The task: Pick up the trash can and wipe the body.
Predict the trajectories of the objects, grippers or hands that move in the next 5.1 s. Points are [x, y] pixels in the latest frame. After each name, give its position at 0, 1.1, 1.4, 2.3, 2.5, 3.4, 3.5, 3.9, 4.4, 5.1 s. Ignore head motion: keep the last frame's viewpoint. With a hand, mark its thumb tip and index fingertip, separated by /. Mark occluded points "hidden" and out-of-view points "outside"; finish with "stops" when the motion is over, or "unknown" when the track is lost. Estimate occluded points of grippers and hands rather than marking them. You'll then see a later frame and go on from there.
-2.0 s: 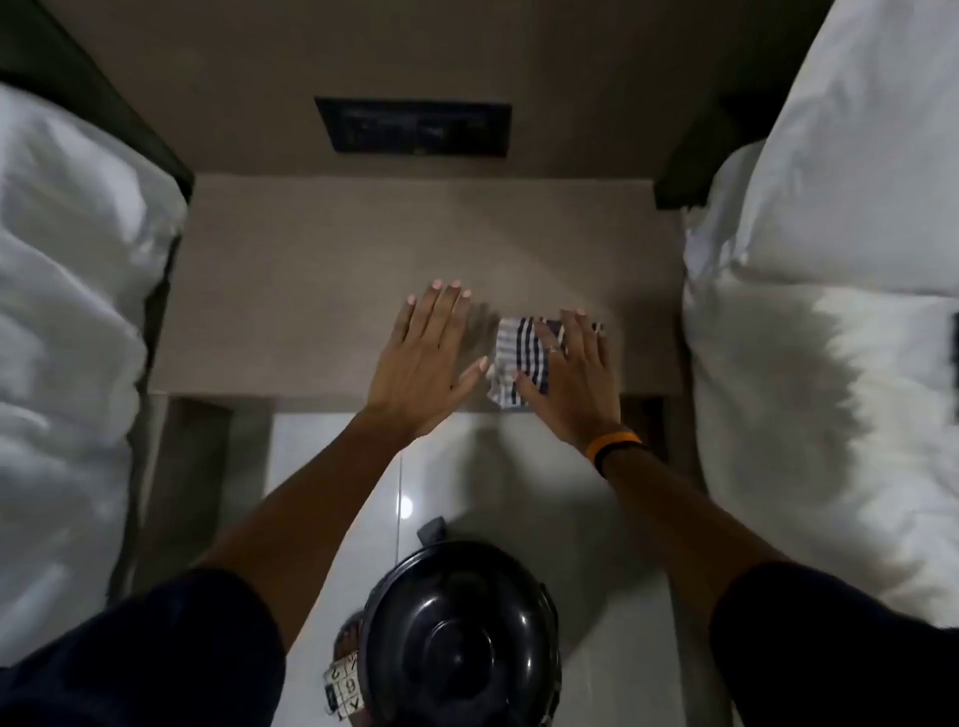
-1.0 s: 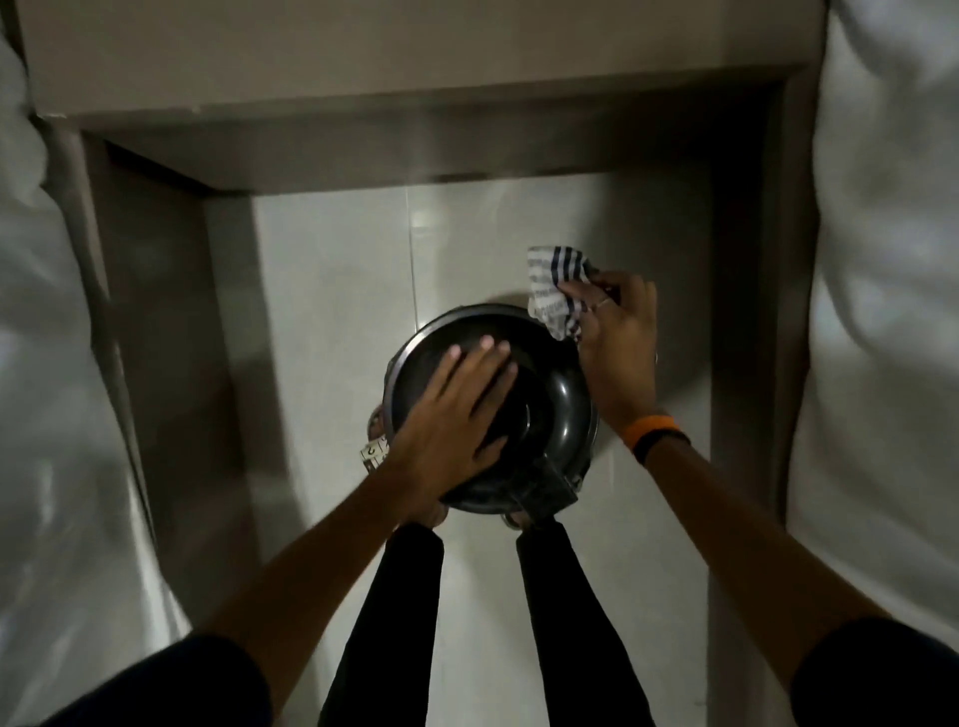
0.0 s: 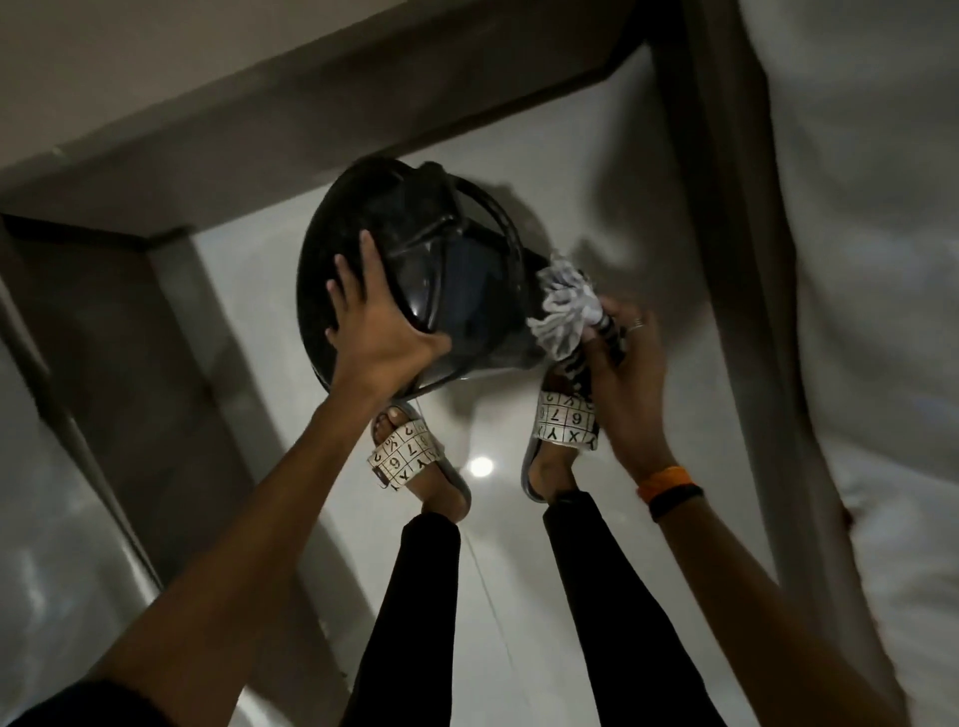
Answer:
checkered rag: [572, 315] [552, 249] [459, 310] [557, 246] [521, 243] [540, 242] [563, 231] [482, 309] [505, 293] [516, 251]
dark pedal trash can with black lid: [424, 280] [441, 306] [447, 301] [447, 274] [449, 268] [466, 241] [472, 241] [414, 323] [429, 282] [411, 268]
left hand: [445, 338]/[360, 231] [401, 326]/[370, 286] [392, 287]/[374, 281] [419, 330]/[344, 231] [427, 293]/[354, 209] [444, 278]/[366, 184] [449, 266]/[368, 179] [412, 307]/[348, 250] [425, 248]/[346, 191] [397, 302]/[312, 206]
right hand: [583, 329]/[588, 309] [530, 271]/[551, 243] [424, 364]/[429, 310] [533, 270]/[569, 238] [480, 287]/[513, 237] [512, 289]/[533, 248] [534, 267]/[565, 225] [473, 332]/[495, 286] [486, 311]/[507, 280] [483, 279]/[514, 243]

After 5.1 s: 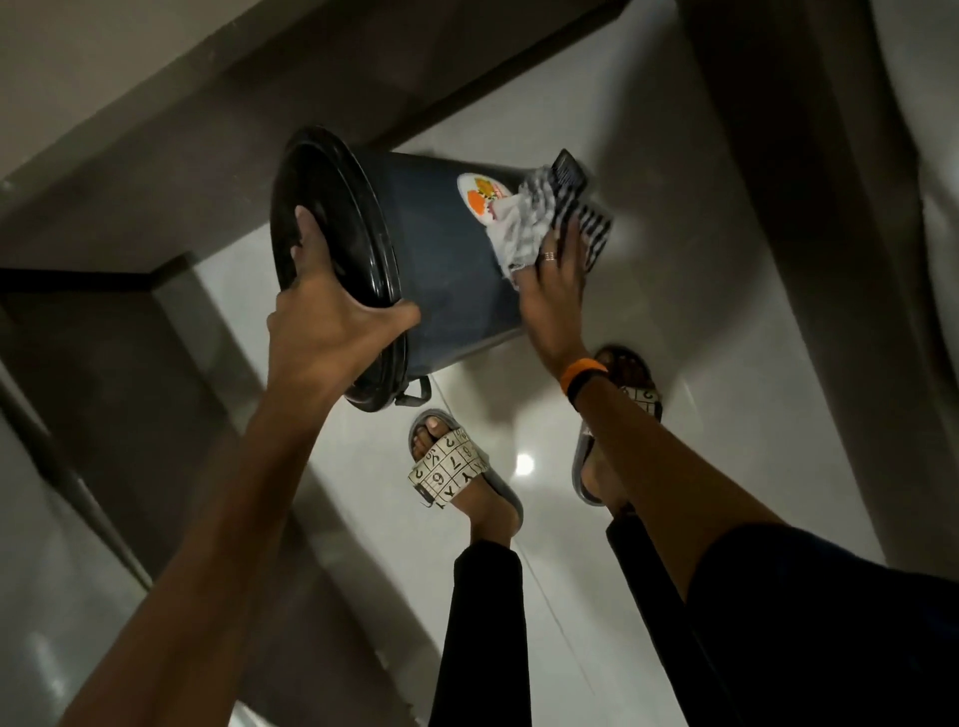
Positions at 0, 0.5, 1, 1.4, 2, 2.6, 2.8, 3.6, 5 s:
checkered rag: [542, 225] [545, 232] [565, 226] [526, 264] [509, 262] [534, 229] [535, 235] [477, 222] [630, 305]
dark pedal trash can with black lid: [423, 261] [427, 249] [435, 233] [453, 258] [465, 225] [489, 165] [491, 167] [456, 256] [472, 246]
left hand: [411, 303]/[297, 203] [422, 280]/[305, 185] [448, 336]/[341, 202] [426, 269]/[333, 206] [419, 233]/[348, 190] [465, 316]/[385, 226] [470, 309]/[384, 236] [400, 266]/[329, 218] [444, 359]/[409, 252]
right hand: [508, 263]/[538, 217] [506, 263]/[556, 222] [525, 254]/[569, 220] [512, 301]/[547, 246] [497, 312]/[505, 261] [504, 292]/[527, 232] [509, 294]/[526, 236] [465, 297]/[454, 231] [625, 304]/[631, 286]

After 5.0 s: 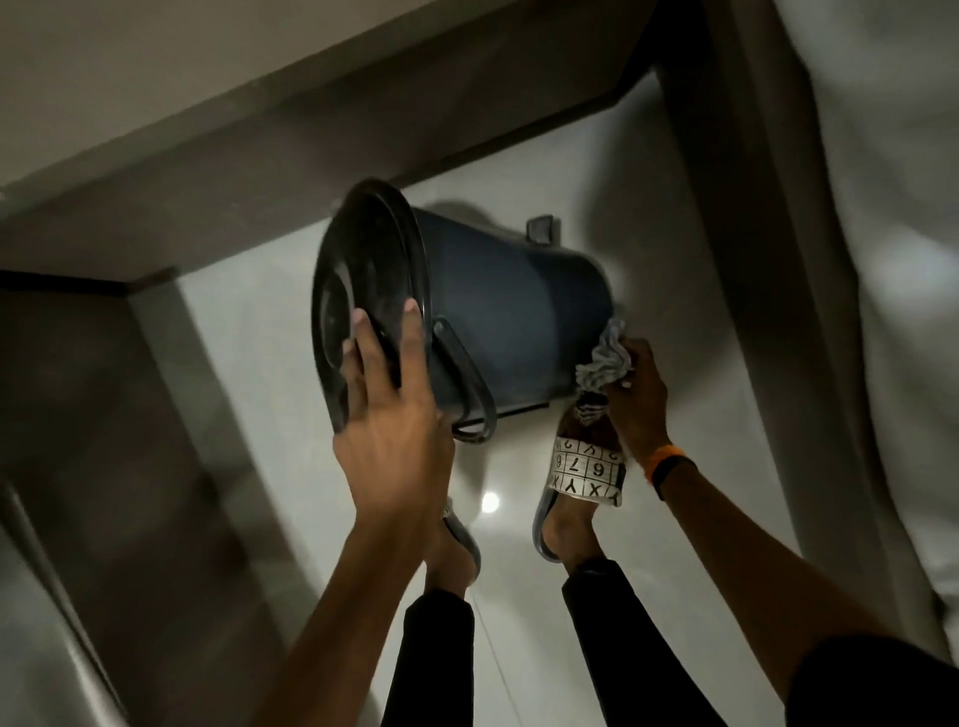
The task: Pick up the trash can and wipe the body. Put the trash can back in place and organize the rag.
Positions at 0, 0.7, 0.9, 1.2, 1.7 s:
checkered rag: [602, 372] [591, 355] [616, 323] [528, 304] [477, 99]
dark pedal trash can with black lid: [457, 312] [408, 309] [429, 323] [401, 331] [406, 326]
left hand: [418, 412]/[396, 309] [450, 439]/[470, 368] [449, 500]/[467, 399] [477, 464]/[444, 378] [450, 87]/[440, 18]
right hand: [598, 370]/[605, 354] [593, 354]/[595, 333] [617, 316]/[631, 290] [514, 288]/[527, 248] [510, 28]/outside

